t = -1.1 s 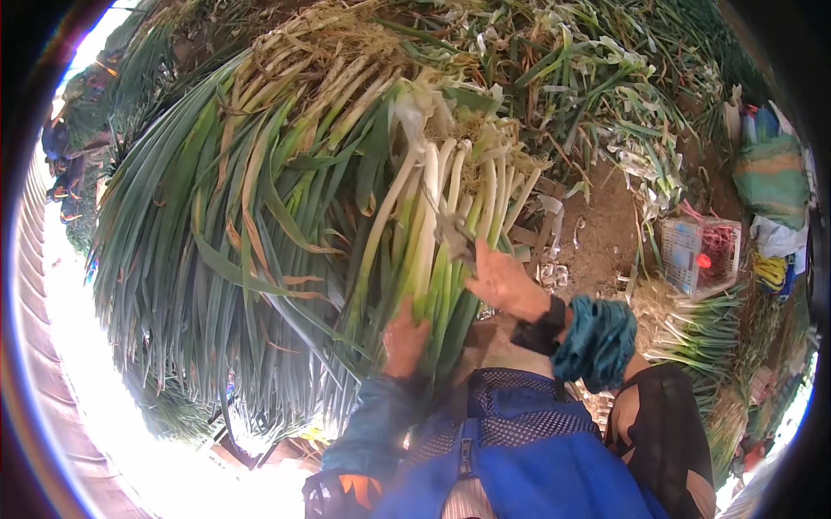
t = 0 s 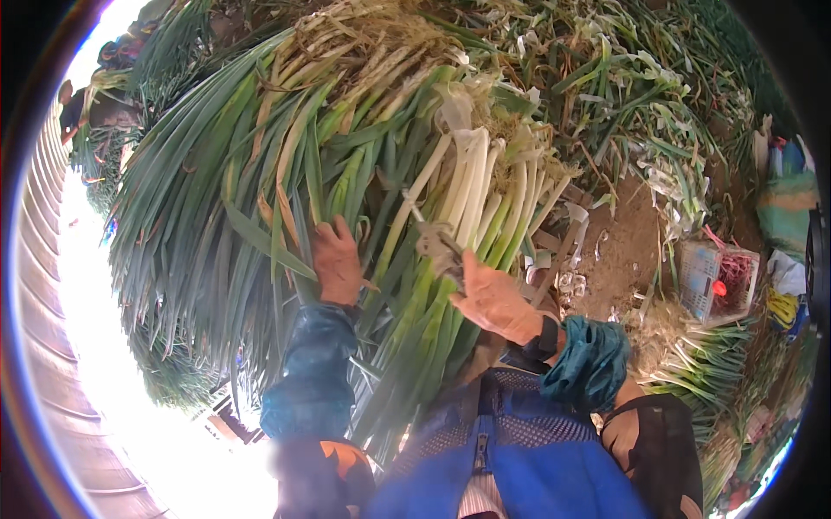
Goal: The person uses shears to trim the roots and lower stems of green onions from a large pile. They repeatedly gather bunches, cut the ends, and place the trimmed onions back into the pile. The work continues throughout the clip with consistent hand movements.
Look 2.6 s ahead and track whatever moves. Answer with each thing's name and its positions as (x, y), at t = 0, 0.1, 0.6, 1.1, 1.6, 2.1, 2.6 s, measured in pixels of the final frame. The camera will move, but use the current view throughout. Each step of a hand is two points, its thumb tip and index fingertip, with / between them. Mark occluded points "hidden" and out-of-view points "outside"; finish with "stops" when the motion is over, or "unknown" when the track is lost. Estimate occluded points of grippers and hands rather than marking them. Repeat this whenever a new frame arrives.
metal shears: (440, 249) (418, 252) (428, 222) (467, 250) (448, 273) (449, 264) (443, 251)
leafy green onion: (353, 188) (356, 196) (380, 201) (406, 182) (410, 200) (408, 211) (401, 238)
left hand: (337, 243)/(333, 215) (349, 252)/(345, 230) (422, 314)/(419, 296) (405, 196)/(398, 174) (419, 227)/(402, 216) (416, 243)/(395, 229) (399, 311)/(394, 301)
right hand: (455, 302)/(468, 262) (437, 301)/(448, 259) (441, 262)/(452, 235) (481, 293)/(492, 266) (462, 316)/(477, 281) (463, 310)/(477, 281) (461, 289)/(471, 268)

